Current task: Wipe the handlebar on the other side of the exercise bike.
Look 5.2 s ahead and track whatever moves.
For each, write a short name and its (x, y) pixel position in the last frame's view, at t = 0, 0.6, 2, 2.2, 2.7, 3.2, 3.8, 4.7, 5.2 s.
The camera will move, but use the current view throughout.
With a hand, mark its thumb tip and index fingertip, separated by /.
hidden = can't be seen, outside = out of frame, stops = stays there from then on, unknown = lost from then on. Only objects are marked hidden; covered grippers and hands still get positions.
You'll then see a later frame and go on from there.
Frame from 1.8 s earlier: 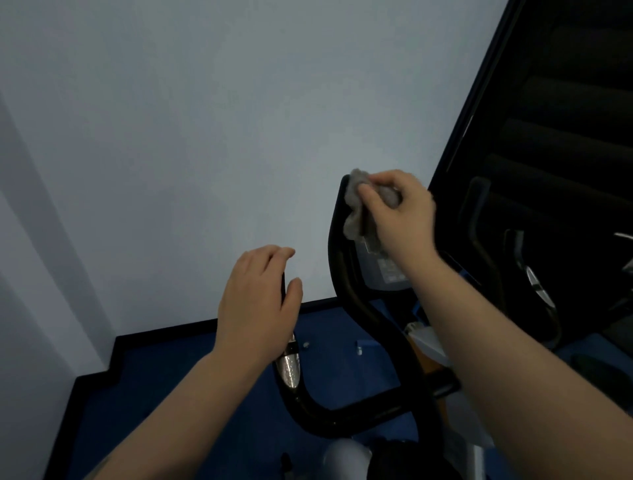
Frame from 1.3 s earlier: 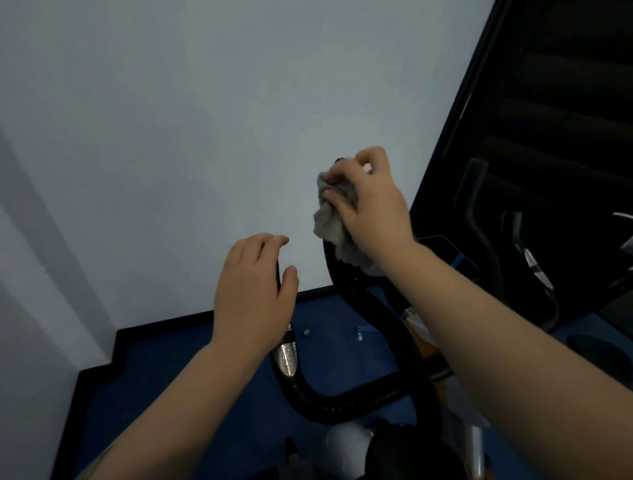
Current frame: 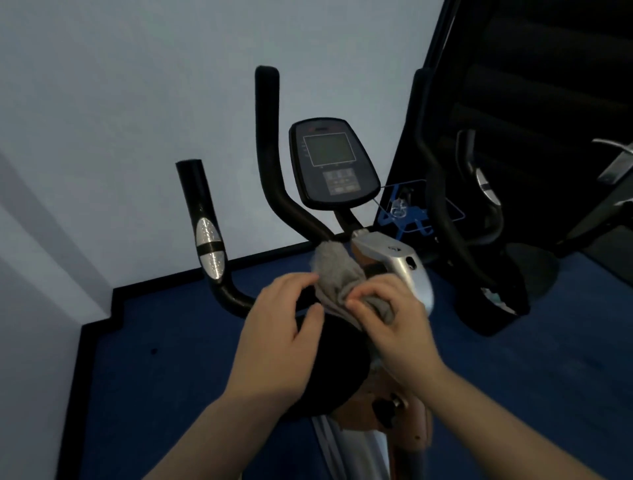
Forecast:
gray rag: (339, 279) (358, 265) (229, 293) (216, 281) (202, 218) (198, 230) (184, 176) (237, 294) (256, 299)
left hand: (323, 300)/(331, 271) (306, 302)/(312, 272) (205, 257)/(208, 219) (186, 240)/(204, 214) (163, 193)/(173, 163) (162, 190)/(174, 158) (146, 180)/(165, 161) (217, 261)/(237, 228) (207, 334)/(205, 278)
right hand: (346, 306)/(347, 304) (382, 231)/(381, 229) (214, 292)/(221, 284) (194, 266)/(218, 262) (183, 221)/(203, 220) (179, 233)/(201, 212) (162, 169)/(164, 152) (219, 306)/(221, 292) (242, 322)/(249, 297)

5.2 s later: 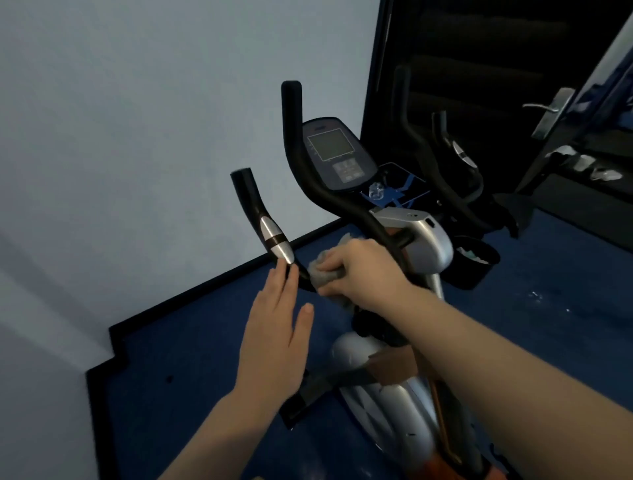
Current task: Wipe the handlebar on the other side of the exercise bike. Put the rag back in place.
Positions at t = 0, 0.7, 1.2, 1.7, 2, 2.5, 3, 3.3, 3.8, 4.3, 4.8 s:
gray rag: (327, 272) (414, 460) hidden hidden hidden hidden outside outside outside (624, 186) (506, 153)
left hand: (310, 301)/(294, 260) (329, 443)/(332, 383) outside unknown
right hand: (322, 292)/(319, 272) (384, 472)/(398, 425) unknown

